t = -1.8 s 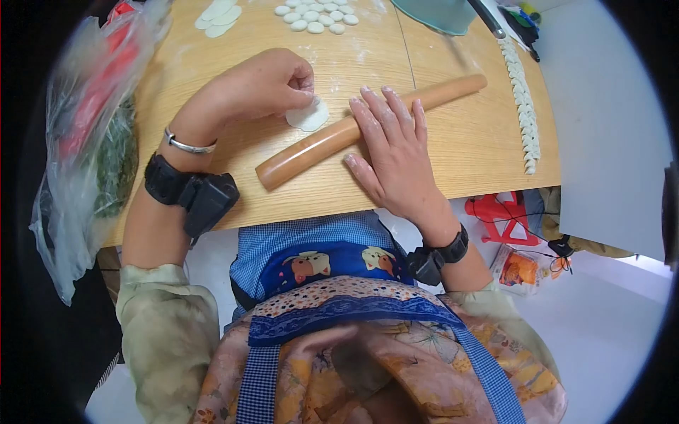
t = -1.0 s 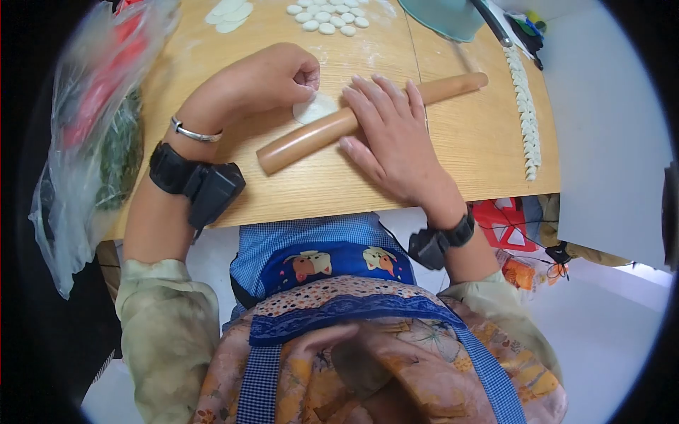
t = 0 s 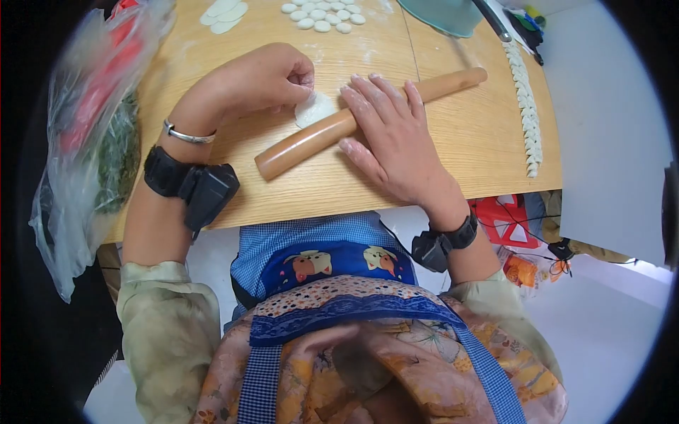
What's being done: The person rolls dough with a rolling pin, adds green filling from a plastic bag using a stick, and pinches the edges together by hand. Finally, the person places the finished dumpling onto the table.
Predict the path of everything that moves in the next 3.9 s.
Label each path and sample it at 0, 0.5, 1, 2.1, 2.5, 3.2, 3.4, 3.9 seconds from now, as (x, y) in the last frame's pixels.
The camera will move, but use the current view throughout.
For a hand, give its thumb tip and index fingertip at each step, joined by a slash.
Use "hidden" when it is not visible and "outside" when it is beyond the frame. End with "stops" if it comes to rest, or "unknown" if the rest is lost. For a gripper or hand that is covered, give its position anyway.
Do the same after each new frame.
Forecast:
wooden rolling pin: (371, 114) (365, 106) hidden (354, 95) (380, 128) (383, 129) (382, 129) (360, 101)
left hand: (307, 95)/(299, 97) (306, 91)/(298, 95) (321, 97)/(314, 87) (311, 92)/(307, 96) (310, 100)/(307, 95) (313, 105)/(316, 98) (311, 105)/(312, 99) (310, 94)/(300, 96)

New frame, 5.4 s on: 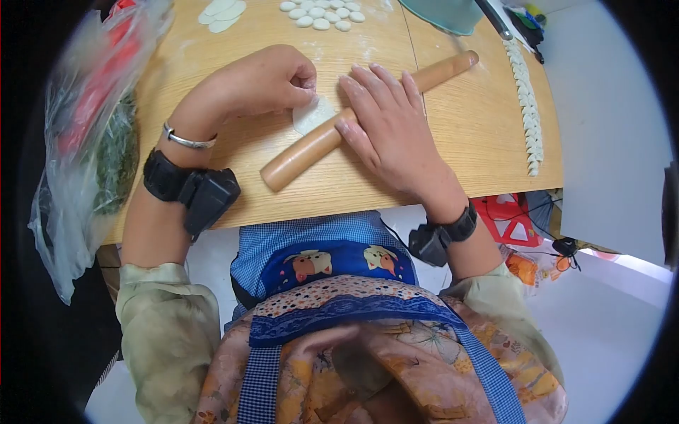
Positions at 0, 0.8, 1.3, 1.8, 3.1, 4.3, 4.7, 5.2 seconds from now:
wooden rolling pin: (370, 113) (387, 133) hidden hidden (385, 131) (375, 107) (397, 126) (400, 125)
round white dumpling wrapper: (314, 116) (314, 113) (316, 120) (324, 117) (316, 115) (321, 115) (326, 95) (240, 6)
left hand: (309, 98)/(298, 100) (313, 91)/(300, 95) (319, 113)/(316, 102) (327, 108)/(323, 106) (322, 103)/(320, 94) (312, 101)/(307, 95) (325, 82)/(322, 81) (224, 0)/outside
right hand: (343, 123)/(348, 83) (369, 161)/(374, 116) unknown

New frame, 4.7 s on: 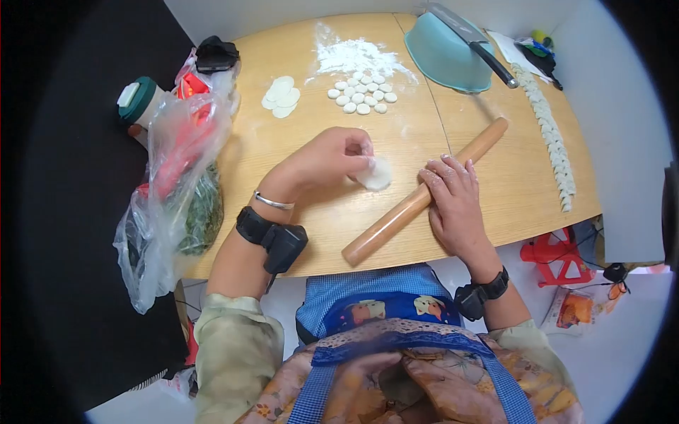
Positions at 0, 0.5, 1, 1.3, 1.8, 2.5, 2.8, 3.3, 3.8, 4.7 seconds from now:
wooden rolling pin: (431, 191) (432, 190) (431, 164) (459, 98) (459, 105) (464, 111) stops
round white dumpling wrapper: (372, 173) (295, 97) stops
clear plastic bag of green filling: (178, 204) (178, 204) (178, 204) (178, 204) (161, 236) (199, 225) (204, 221) (294, 187) (310, 183) (325, 193)
left hand: (370, 163)/(368, 162) (282, 92)/(277, 87) (278, 102)/(274, 98) (280, 102)/(278, 98) (237, 181)/(196, 166) (283, 253)/(282, 246) (280, 263)/(271, 251) (289, 224)/(278, 209) (308, 180)/(287, 187) (295, 98)/(292, 102)
right hand: (437, 201)/(425, 173) (437, 200)/(429, 176) (444, 171)/(429, 150) (446, 102)/(438, 73) (442, 101)/(442, 79) (250, 203)/(211, 202) (247, 205)/(239, 202) (365, 180)/(358, 177) (377, 182)/(373, 178) (400, 202)/(393, 196)

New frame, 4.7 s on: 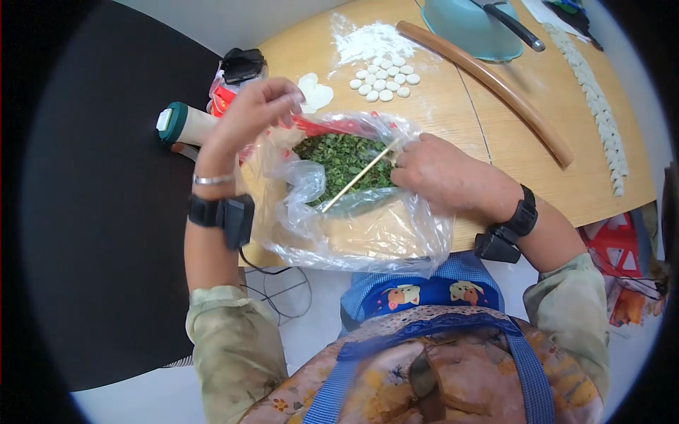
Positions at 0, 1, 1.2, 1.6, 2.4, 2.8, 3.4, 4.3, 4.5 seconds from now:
round white dumpling wrapper: (319, 95) (319, 95) (324, 94) (322, 92) (313, 86) (364, 136) (362, 127) stops
clear plastic bag of green filling: (350, 185) (378, 187) (377, 187) (380, 184) (386, 192) stops
left hand: (303, 102)/(304, 105) (316, 91)/(321, 84) (318, 93)/(328, 79) (326, 92)/(325, 86) (293, 81)/(314, 74) (352, 131)/(367, 122) (353, 126)/(371, 112) stops
right hand: (426, 190)/(417, 185) (419, 155)/(408, 148) (405, 174)/(405, 168) (406, 181)/(407, 177) (400, 162)/(391, 151) (412, 144)/(395, 132) (400, 151)/(398, 137) (407, 144)/(399, 127) (401, 148)/(396, 134)

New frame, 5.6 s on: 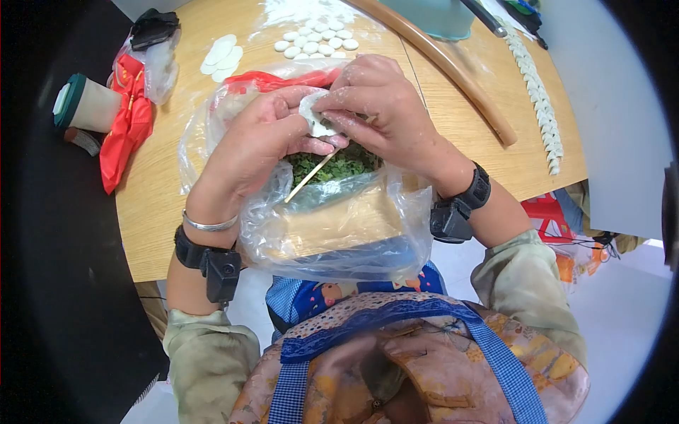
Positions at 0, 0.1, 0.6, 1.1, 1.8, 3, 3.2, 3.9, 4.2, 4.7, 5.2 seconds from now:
round white dumpling wrapper: (320, 112) (321, 111) (303, 100) (306, 103) (306, 104) (314, 107) (318, 111) (315, 108) (321, 114) (315, 106) (315, 108)
left hand: (315, 121)/(340, 98) (317, 118)/(338, 95) (307, 98)/(320, 85) (310, 99)/(323, 89) (296, 83)/(323, 87) (308, 99)/(332, 83) (316, 102)/(336, 86) (311, 98)/(334, 89) (307, 89)/(339, 85) (313, 102)/(332, 88) (319, 103)/(338, 93)
right hand: (335, 116)/(325, 105) (339, 112)/(328, 101) (366, 110)/(356, 99) (363, 117)/(358, 106) (361, 106)/(360, 100) (347, 111)/(348, 98) (344, 112)/(343, 101) (350, 108)/(352, 99) (342, 114)/(346, 100) (345, 112)/(343, 98) (337, 124)/(342, 113)

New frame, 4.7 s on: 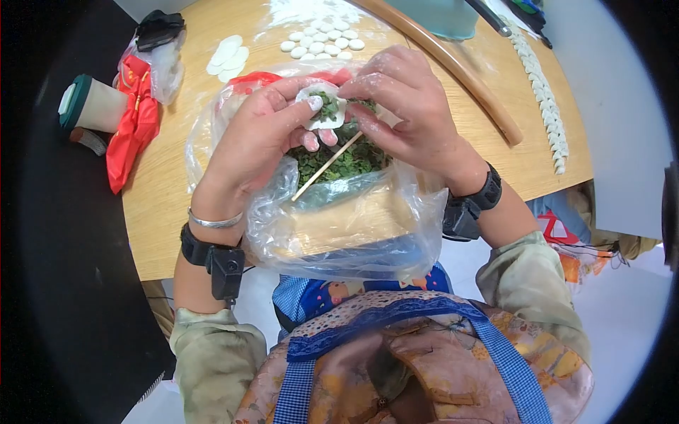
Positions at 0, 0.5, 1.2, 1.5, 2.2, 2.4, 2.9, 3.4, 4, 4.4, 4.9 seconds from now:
left hand: (321, 102)/(339, 88) (326, 103)/(345, 93) (338, 115)/(350, 96) (336, 111)/(350, 88) (327, 101)/(336, 84) (330, 104)/(340, 87) (331, 104)/(341, 84) (332, 107)/(344, 86) (334, 108)/(347, 87) (338, 114)/(349, 94) (341, 117)/(347, 98)
right hand: (352, 112)/(350, 98) (344, 124)/(350, 113) (351, 114)/(358, 100) (359, 113)/(360, 91) (359, 117)/(363, 95) (355, 121)/(371, 101) (356, 122)/(362, 101) (353, 123)/(372, 106) (352, 115)/(359, 106) (348, 131)/(380, 115) (351, 122)/(357, 113)

